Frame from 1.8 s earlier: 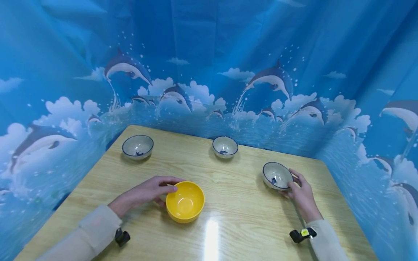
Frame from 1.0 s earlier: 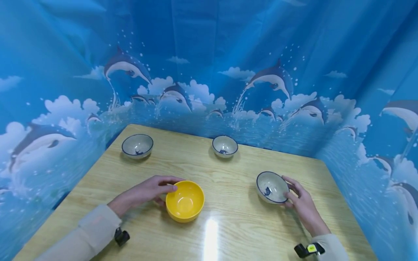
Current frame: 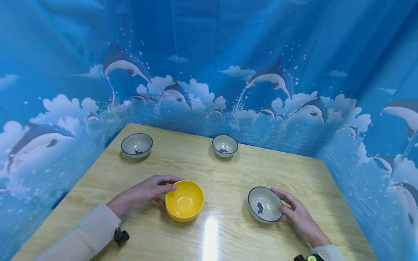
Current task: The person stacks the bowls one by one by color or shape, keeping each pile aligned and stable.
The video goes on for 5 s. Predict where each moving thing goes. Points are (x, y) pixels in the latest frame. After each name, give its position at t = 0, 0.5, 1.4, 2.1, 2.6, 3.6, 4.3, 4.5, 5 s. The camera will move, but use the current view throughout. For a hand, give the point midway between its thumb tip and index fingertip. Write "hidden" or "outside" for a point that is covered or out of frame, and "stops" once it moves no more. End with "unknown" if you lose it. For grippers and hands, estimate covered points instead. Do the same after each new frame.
left hand: (180, 183) (180, 183) (168, 169) (147, 149) (134, 144) (124, 143) (124, 145) (124, 145) (129, 146)

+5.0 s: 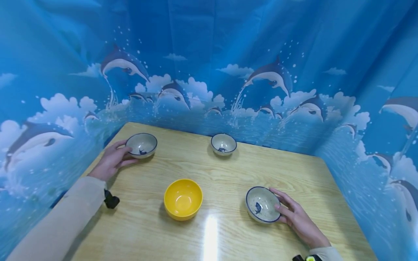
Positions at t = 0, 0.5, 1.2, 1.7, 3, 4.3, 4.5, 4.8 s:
white ceramic bowl with blue rim and fish motif: (263, 205) (263, 205) (264, 205) (263, 205) (263, 205) (262, 213) (262, 215) (262, 216)
white ceramic bowl with blue rim and fish motif: (141, 146) (152, 147) (171, 146) (187, 149) (236, 166) (264, 188) (266, 192) (266, 195)
left hand: (128, 145) (139, 144) (158, 141) (177, 143) (226, 156) (253, 178) (255, 180) (256, 183)

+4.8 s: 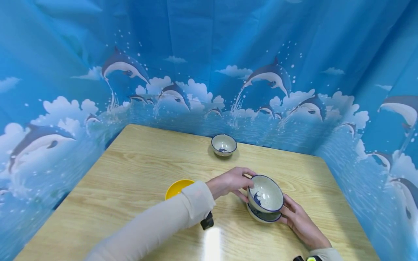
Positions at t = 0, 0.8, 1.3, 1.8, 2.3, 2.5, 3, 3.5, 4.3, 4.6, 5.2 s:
left hand: (256, 182) (257, 186) (257, 189) (256, 190) (255, 190) (255, 190) (254, 186) (243, 167) (221, 144) (215, 140) (212, 136)

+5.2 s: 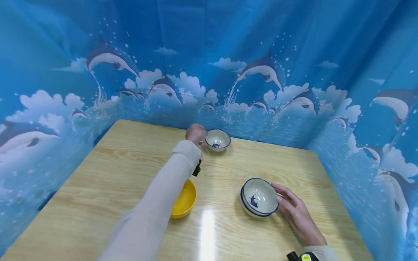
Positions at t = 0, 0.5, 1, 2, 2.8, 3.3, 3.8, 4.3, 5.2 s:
white ceramic bowl with blue rim and fish motif: (217, 140) (218, 141) (218, 140) (229, 140) (240, 149) (246, 159) (251, 165) (260, 178) (263, 192)
left hand: (205, 132) (204, 132) (205, 137) (217, 136) (228, 142) (235, 150) (240, 155) (248, 166) (253, 179)

